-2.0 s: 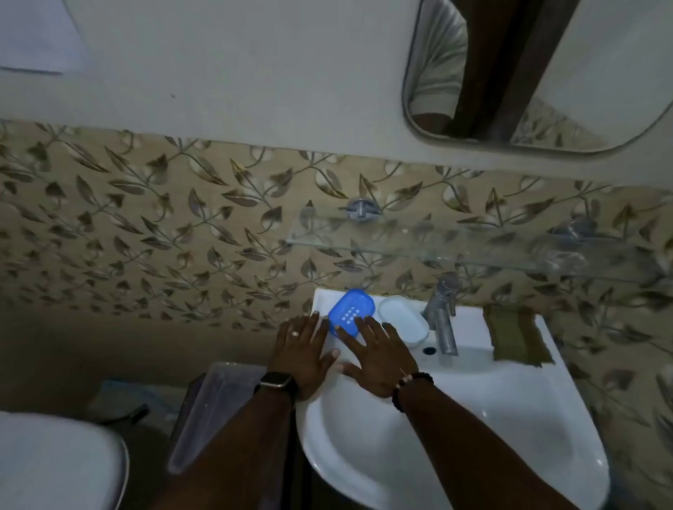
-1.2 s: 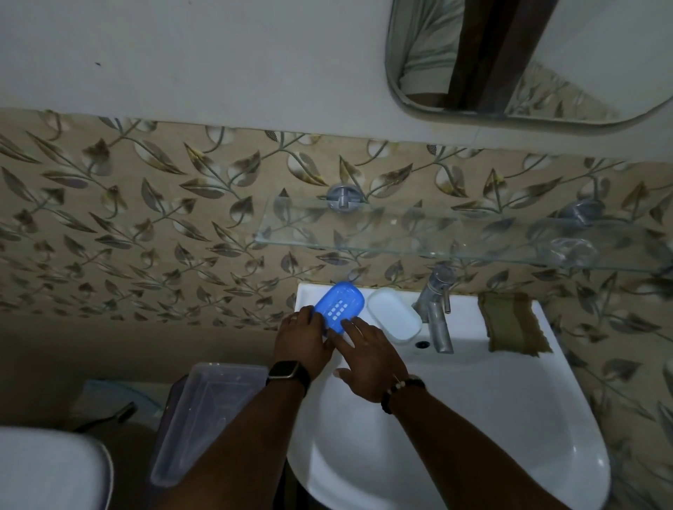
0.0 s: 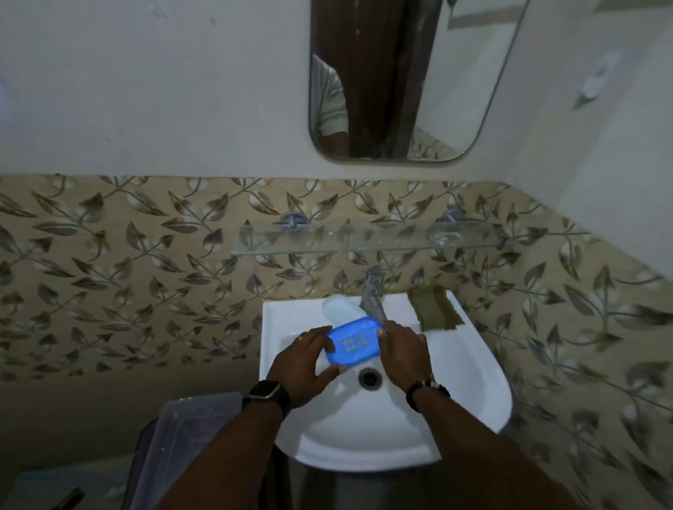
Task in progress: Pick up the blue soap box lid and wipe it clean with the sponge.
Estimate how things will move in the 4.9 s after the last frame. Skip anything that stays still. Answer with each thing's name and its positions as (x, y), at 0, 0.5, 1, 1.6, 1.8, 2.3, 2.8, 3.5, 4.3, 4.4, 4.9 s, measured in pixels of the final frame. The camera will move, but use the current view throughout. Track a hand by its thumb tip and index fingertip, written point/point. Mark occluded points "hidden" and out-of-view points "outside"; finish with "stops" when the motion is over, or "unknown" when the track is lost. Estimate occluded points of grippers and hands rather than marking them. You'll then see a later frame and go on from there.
blue perforated soap box lid: (353, 342) (388, 340) (385, 341) (379, 341) (380, 342) (382, 337) (384, 329) (370, 341) (385, 303) (385, 303) (390, 321)
olive green sponge pad: (434, 308) (434, 308) (434, 308) (434, 308) (434, 308) (432, 309) (399, 297) (372, 314) (401, 302) (407, 295) (399, 306)
left hand: (343, 366)/(332, 347) (372, 338)/(371, 331) (365, 341)/(366, 334) (362, 341)/(361, 331) (362, 341)/(362, 331) (364, 336)/(364, 328) (372, 326)/(373, 318) (363, 321)/(371, 312) (375, 298)/(373, 291) (368, 298)/(367, 291) (376, 311)/(383, 302)
right hand: (384, 328)/(383, 333) (426, 330)/(417, 328) (427, 330)/(425, 319) (424, 329)/(425, 310) (419, 330)/(419, 316) (438, 319)/(440, 312) (421, 314)/(409, 310) (394, 336)/(374, 327) (422, 319)/(403, 310) (432, 309)/(419, 304) (423, 320)/(402, 305)

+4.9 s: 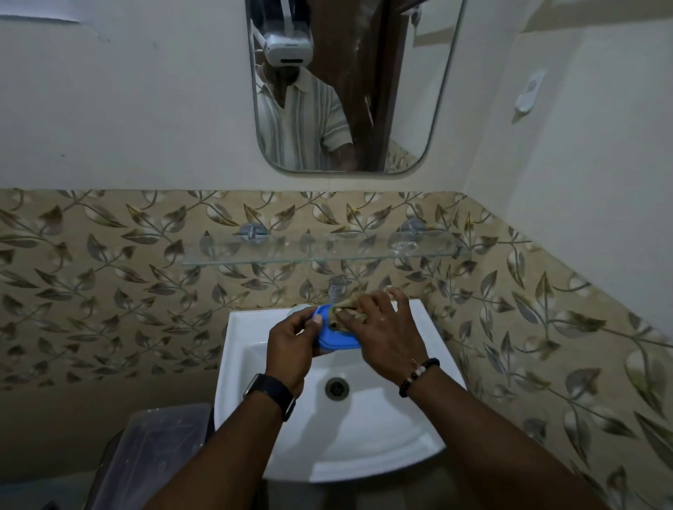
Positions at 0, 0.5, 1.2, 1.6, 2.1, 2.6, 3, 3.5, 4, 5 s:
blue perforated soap box lid: (338, 329) (336, 324) (334, 320) (332, 327) (328, 340) (351, 349) (352, 343) (355, 334) (349, 287) (343, 292)
olive green sponge pad: (346, 314) (339, 331) (342, 325) (338, 325) (339, 343) (363, 340) (366, 315) (361, 301) (373, 306) (368, 324)
left hand: (319, 319)/(324, 310) (315, 322)/(315, 311) (311, 319)/(313, 310) (321, 329)/(326, 320) (308, 333)/(309, 319) (344, 338)/(352, 344) (349, 336)/(343, 346) (342, 320)/(346, 330) (323, 304)/(335, 302) (322, 311)/(328, 311)
right hand: (365, 328)/(346, 313) (354, 340)/(347, 342) (360, 352)/(328, 337) (346, 354)/(330, 338) (355, 357)/(343, 344) (371, 336)/(364, 339) (379, 316)/(369, 309) (378, 308)/(367, 297) (372, 290)/(372, 286) (368, 309)/(359, 311)

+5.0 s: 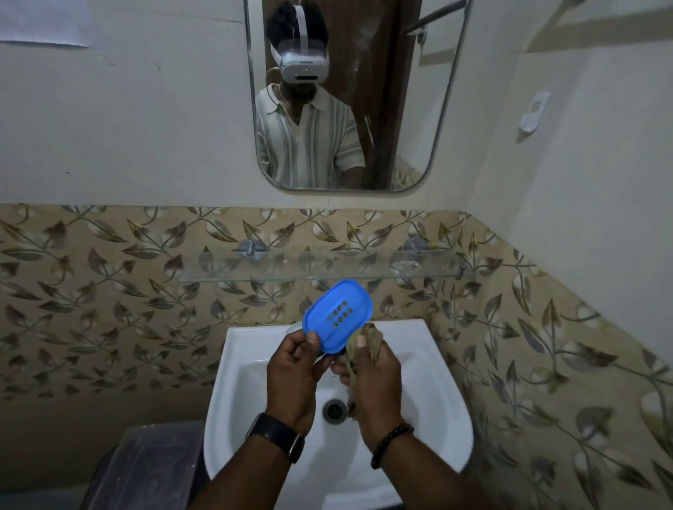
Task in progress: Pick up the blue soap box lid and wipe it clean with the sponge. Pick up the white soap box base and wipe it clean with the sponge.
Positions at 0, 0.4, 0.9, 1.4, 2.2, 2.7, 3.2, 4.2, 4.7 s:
blue perforated soap box lid: (338, 315) (356, 324) (329, 339) (327, 336) (310, 353) (256, 362) (256, 342) stops
olive green sponge pad: (364, 349) (340, 342) (343, 354) (358, 365) (341, 394) (305, 400) (351, 436) (386, 375) (405, 325)
left hand: (315, 334)/(321, 335) (323, 344)/(330, 342) (295, 344)/(305, 348) (294, 338)/(302, 334) (272, 369)/(271, 343) (228, 378)/(225, 369) (236, 346)/(225, 346) (366, 372)/(370, 377) (387, 325)/(391, 325)
right hand: (363, 334)/(354, 335) (349, 357)/(325, 336) (355, 367)/(334, 354) (373, 360)/(364, 367) (342, 349)/(337, 357) (304, 358)/(305, 361) (347, 389)/(353, 404) (395, 364)/(386, 361) (414, 324)/(415, 310)

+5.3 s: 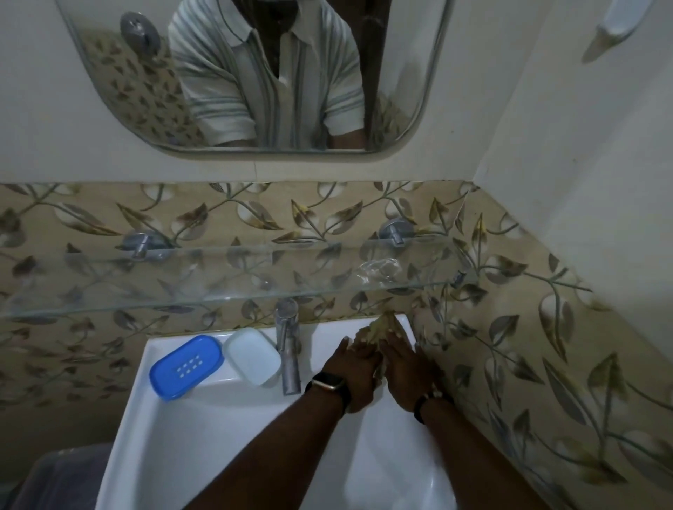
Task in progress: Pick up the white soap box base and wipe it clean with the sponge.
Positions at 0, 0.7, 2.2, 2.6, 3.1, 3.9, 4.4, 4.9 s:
white soap box base: (253, 355) (253, 355) (253, 415) (285, 434) (295, 434) (272, 410) (276, 411) (252, 405)
olive green sponge pad: (381, 336) (379, 354) (379, 354) (379, 354) (372, 344) (320, 369) (289, 421) (252, 447)
left hand: (377, 376)/(382, 343) (201, 413)/(211, 383) (251, 477)/(236, 407) (255, 435)/(267, 436) (257, 459)/(266, 455) (224, 439)/(237, 436) (219, 445)/(236, 440) (180, 443)/(193, 448)
right hand: (395, 366)/(382, 342) (237, 398)/(226, 383) (234, 495)/(233, 482) (297, 471)/(286, 468) (381, 358)/(371, 353) (337, 373)/(325, 362) (298, 457)/(294, 440) (234, 473)/(245, 458)

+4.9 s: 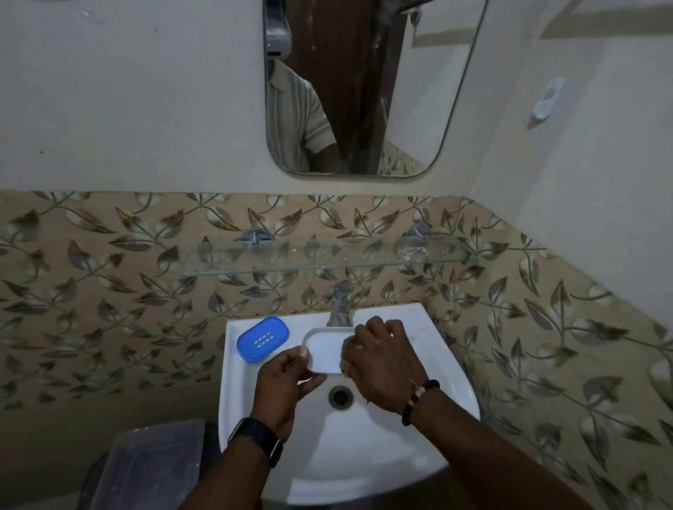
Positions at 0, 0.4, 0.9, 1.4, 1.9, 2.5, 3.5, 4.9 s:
white soap box base: (332, 350) (323, 357) (333, 352) (364, 374) (367, 359) (386, 335) (385, 342) (347, 346)
olive green sponge pad: (349, 361) (332, 351) (340, 370) (395, 355) (393, 350) (419, 339) (401, 321) (406, 367)
left hand: (308, 353)/(315, 357) (314, 359)/(319, 359) (309, 346)/(316, 348) (344, 354)/(343, 373) (350, 341)/(368, 353) (360, 341)/(375, 347) (382, 337)/(386, 345) (319, 348)/(318, 331)
right hand: (351, 362)/(351, 360) (344, 370)/(330, 354) (349, 380)/(340, 365) (388, 352)/(384, 351) (396, 350)/(384, 334) (417, 303)/(392, 306) (404, 326)/(397, 305) (424, 346)/(417, 342)

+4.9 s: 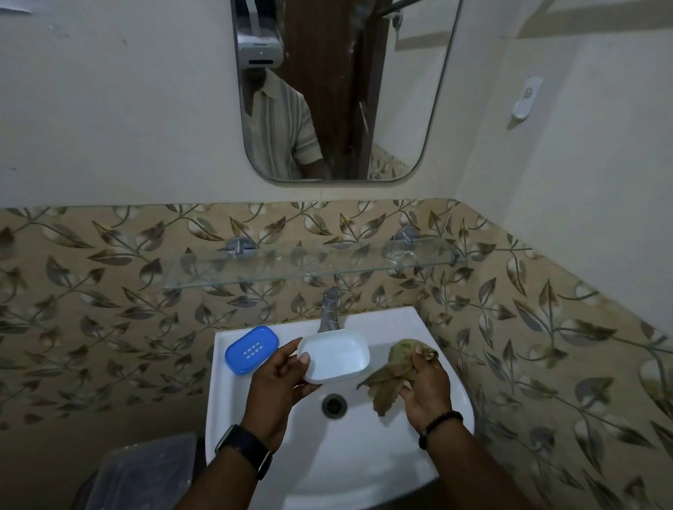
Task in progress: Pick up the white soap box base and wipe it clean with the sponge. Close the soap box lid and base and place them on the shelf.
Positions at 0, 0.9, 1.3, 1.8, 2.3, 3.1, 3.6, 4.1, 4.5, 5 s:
blue perforated soap box lid: (251, 350) (251, 350) (251, 350) (251, 350) (251, 350) (251, 350) (251, 350) (258, 356) (271, 361) (280, 365)
white soap box base: (333, 355) (339, 356) (343, 359) (343, 361) (340, 355) (243, 404) (202, 418) (198, 401) (225, 389) (235, 377)
olive green sponge pad: (395, 374) (385, 325) (390, 323) stops
left hand: (304, 359)/(303, 341) (322, 354)/(310, 345) (318, 362)/(315, 346) (316, 365)/(315, 348) (311, 361)/(307, 346) (209, 416)/(208, 402) (167, 435)/(165, 418) (169, 409)/(162, 401) (192, 403)/(193, 387) (212, 389)/(206, 368)
right hand: (414, 352)/(407, 348) (394, 336)/(394, 321) (385, 341)/(390, 321) (390, 335)/(395, 316) (396, 307)/(394, 291) (275, 338)/(260, 308) (270, 389)/(254, 363) (283, 382)/(269, 373) (286, 362)/(273, 344) (303, 355)/(292, 345)

